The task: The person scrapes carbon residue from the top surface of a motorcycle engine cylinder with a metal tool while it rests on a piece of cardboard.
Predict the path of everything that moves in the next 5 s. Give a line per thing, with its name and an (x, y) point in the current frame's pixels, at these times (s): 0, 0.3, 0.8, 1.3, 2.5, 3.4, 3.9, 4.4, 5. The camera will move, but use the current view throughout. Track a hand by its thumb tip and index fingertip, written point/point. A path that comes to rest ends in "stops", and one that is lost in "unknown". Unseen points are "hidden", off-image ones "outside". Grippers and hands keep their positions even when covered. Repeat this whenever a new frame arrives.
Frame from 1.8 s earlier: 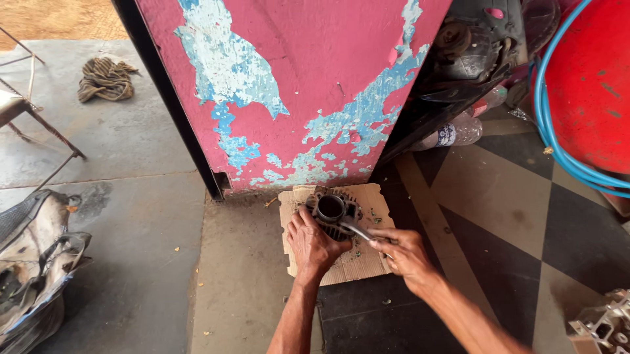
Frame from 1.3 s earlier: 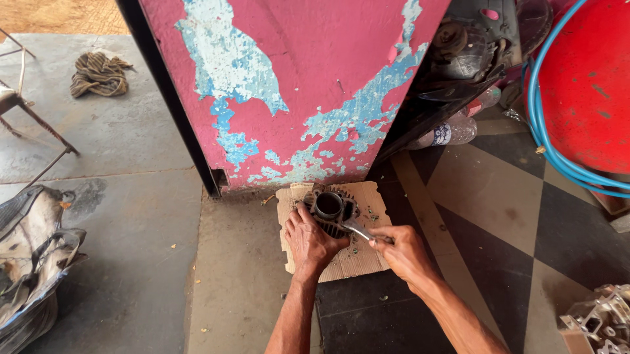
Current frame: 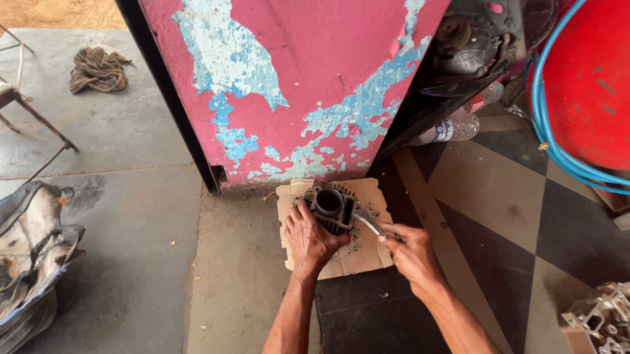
metal scraper tool: (371, 223) (360, 228) (358, 230) (357, 228) (361, 227) (356, 228) (354, 221) (359, 225) (365, 230)
left hand: (347, 237)/(302, 200) (348, 238)/(301, 201) (347, 237)/(301, 201) (346, 240)/(300, 202) (347, 239)/(302, 200) (347, 241)/(302, 203) (346, 238)/(301, 200) (345, 229)/(301, 194) (358, 239)/(304, 215)
right hand: (383, 241)/(381, 230) (366, 242)/(366, 229) (368, 250)/(366, 236) (363, 246)/(362, 229) (372, 247)/(371, 234) (365, 242)/(363, 231) (366, 232)/(360, 227) (348, 214)/(352, 210) (376, 245)/(374, 236)

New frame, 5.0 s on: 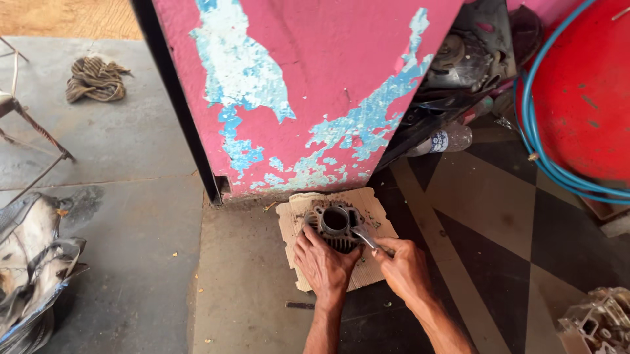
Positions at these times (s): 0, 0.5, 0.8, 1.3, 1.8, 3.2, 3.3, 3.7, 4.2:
metal scraper tool: (366, 238) (363, 231) (361, 229) (367, 226) (364, 234) (356, 218) (360, 221) (375, 234) (367, 232)
left hand: (361, 247)/(307, 224) (365, 247)/(308, 217) (361, 243)/(309, 219) (368, 246)/(307, 218) (365, 249)/(308, 218) (348, 239)/(305, 215) (344, 244)/(308, 211) (366, 244)/(309, 215) (366, 246)/(307, 216)
right hand: (378, 253)/(375, 244) (374, 245)/(370, 239) (373, 248)/(366, 236) (379, 240)/(374, 230) (374, 245)/(369, 239) (369, 241)/(361, 230) (357, 246)/(359, 234) (384, 246)/(379, 236) (374, 243)/(370, 233)

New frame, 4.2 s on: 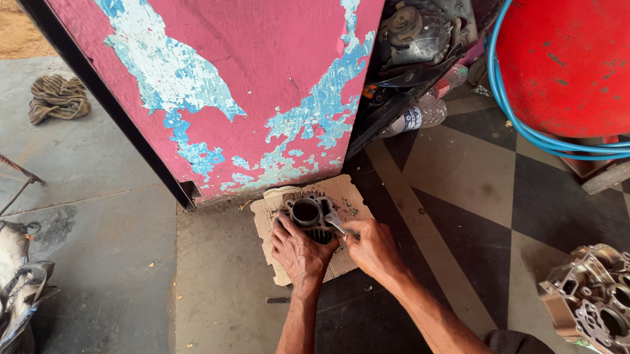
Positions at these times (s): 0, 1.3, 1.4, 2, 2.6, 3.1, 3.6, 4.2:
metal scraper tool: (337, 224) (330, 217) (330, 218) (328, 209) (341, 224) (332, 220) stops

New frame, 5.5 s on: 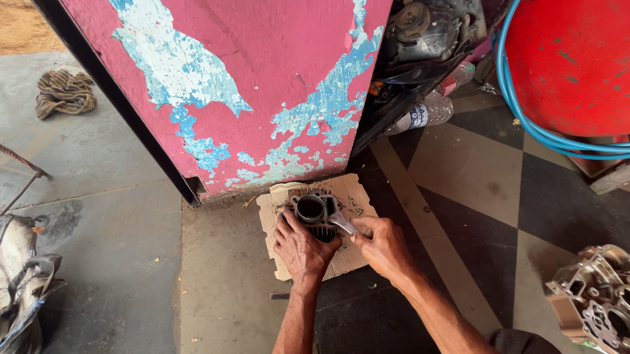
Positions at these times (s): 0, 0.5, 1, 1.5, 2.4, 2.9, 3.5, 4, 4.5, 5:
metal scraper tool: (345, 224) (338, 218) (336, 219) (333, 219) (333, 213) (332, 211) (333, 210) (332, 209) (367, 225) (349, 227)
left hand: (339, 240)/(282, 208) (339, 240)/(282, 208) (339, 238)/(281, 209) (337, 239)/(279, 208) (341, 234)/(280, 207) (341, 234)/(281, 208) (334, 231)/(282, 208) (331, 226)/(283, 207) (339, 241)/(284, 208) (343, 242)/(282, 213)
right hand: (354, 235)/(354, 220) (353, 229)/(348, 223) (352, 227)/(344, 220) (351, 232)/(342, 225) (345, 228)/(340, 217) (346, 226)/(341, 216) (347, 227)/(342, 216) (341, 232)/(337, 219) (371, 240)/(368, 228) (357, 241)/(356, 228)

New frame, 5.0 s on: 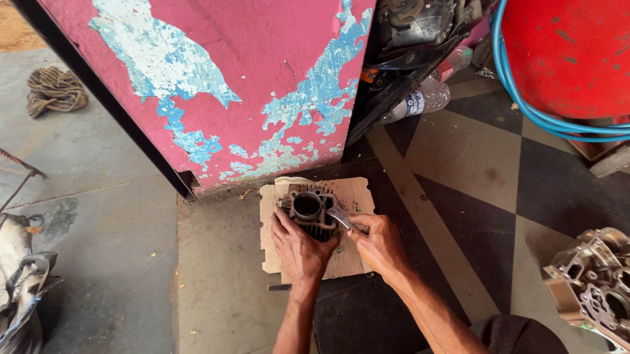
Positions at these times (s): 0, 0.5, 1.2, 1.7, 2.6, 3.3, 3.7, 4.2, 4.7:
metal scraper tool: (343, 219) (336, 215) (339, 203) (336, 202) (339, 215) (338, 214) (337, 211) (335, 211) (331, 211)
right hand: (351, 233)/(350, 221) (349, 228)/(346, 219) (353, 210)/(346, 202) (349, 209)/(340, 199) (350, 228)/(347, 216) (351, 230)/(347, 221) (351, 226)/(347, 216) (345, 224)/(343, 216) (338, 221)/(336, 212)

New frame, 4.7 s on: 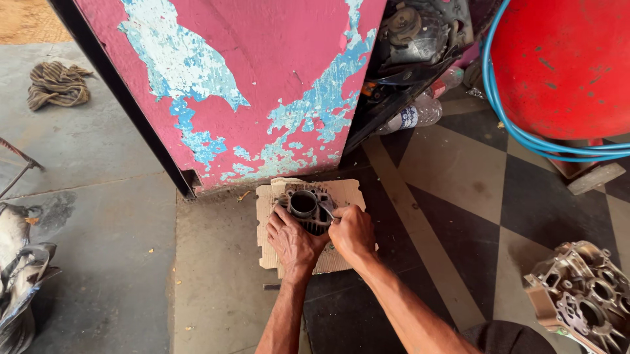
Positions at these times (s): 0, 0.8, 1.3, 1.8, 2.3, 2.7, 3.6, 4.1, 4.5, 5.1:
left hand: (333, 230)/(277, 205) (329, 236)/(278, 204) (326, 241)/(280, 200) (326, 237)/(282, 200) (324, 238)/(281, 201) (323, 238)/(279, 201) (325, 241)/(278, 201) (327, 235)/(279, 202) (320, 228)/(277, 203) (311, 226)/(279, 205)
right hand: (336, 220)/(334, 212) (344, 227)/(342, 217) (351, 223)/(345, 219) (357, 211)/(346, 204) (352, 217)/(347, 209) (352, 226)/(346, 216) (347, 228)/(343, 219) (336, 226)/(334, 215) (330, 226)/(330, 216) (328, 221)/(329, 213)

